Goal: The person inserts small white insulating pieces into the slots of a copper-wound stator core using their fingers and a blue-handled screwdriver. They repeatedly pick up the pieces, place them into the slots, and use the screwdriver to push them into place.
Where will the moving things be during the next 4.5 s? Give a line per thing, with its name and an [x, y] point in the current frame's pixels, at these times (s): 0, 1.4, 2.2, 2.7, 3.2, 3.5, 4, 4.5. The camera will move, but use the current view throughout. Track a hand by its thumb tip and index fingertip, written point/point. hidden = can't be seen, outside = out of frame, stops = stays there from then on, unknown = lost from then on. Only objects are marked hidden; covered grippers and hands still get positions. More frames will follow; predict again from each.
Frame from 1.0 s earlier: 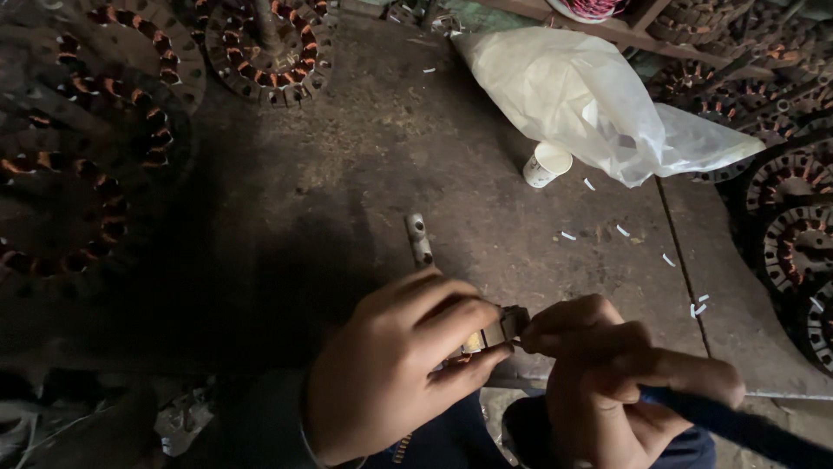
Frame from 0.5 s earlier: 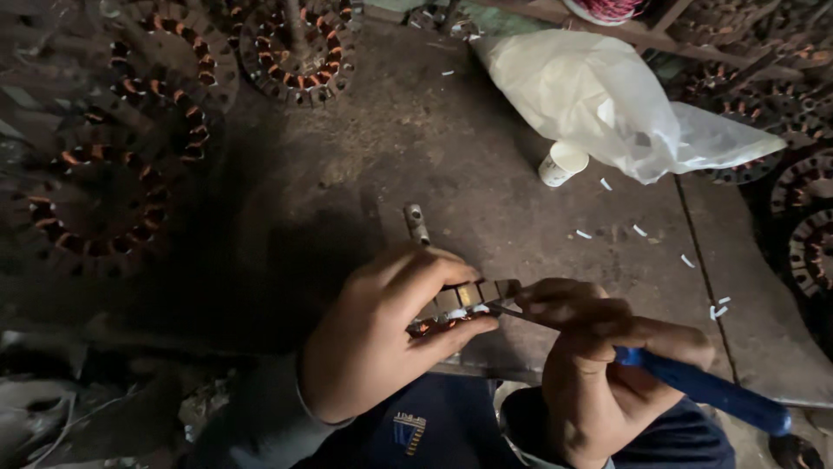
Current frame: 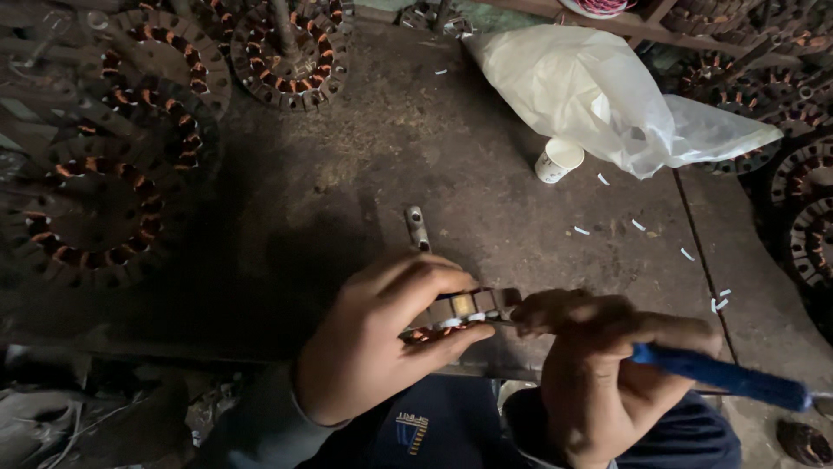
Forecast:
copper-wound stator core with shaft: [449, 310] [436, 310] [416, 327] [421, 321] [418, 330] stops
blue-handled screwdriver: [653, 356] [615, 357] [598, 338] [600, 336] [598, 343] [596, 349] [595, 351] [596, 357]
left hand: [478, 335]/[463, 287] [463, 335]/[462, 285] [449, 354]/[451, 307] [450, 349]/[451, 306] [446, 356]/[450, 315] [443, 358]/[446, 316] stops
right hand: [601, 338]/[619, 329] [570, 334]/[591, 329] [573, 325]/[574, 323] [568, 325]/[586, 306] [568, 326]/[578, 309] [563, 334]/[576, 318] [562, 338]/[568, 326] [559, 341]/[568, 335]

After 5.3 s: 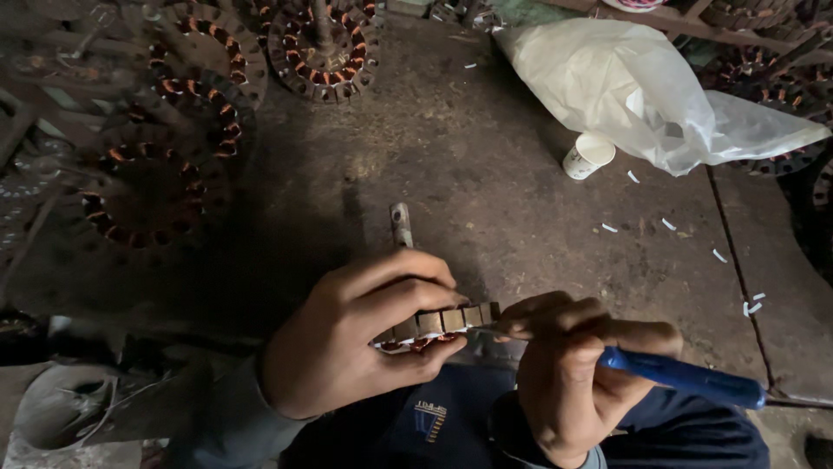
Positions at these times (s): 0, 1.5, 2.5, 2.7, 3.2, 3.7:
copper-wound stator core with shaft: [428, 324] [392, 322] [389, 317] [384, 319] [383, 316] [376, 317]
blue-handled screwdriver: [614, 358] [579, 355] [598, 341] [583, 339] [566, 333] [561, 324]
left hand: [456, 351]/[458, 310] [415, 356]/[428, 300] [406, 349]/[409, 294] [405, 352]/[405, 297] [401, 345]/[398, 291] [396, 346]/[392, 293]
right hand: [586, 342]/[595, 336] [539, 345]/[554, 334] [573, 323]/[576, 316] [563, 315]/[562, 331] [546, 314]/[550, 313] [543, 306]/[541, 304]

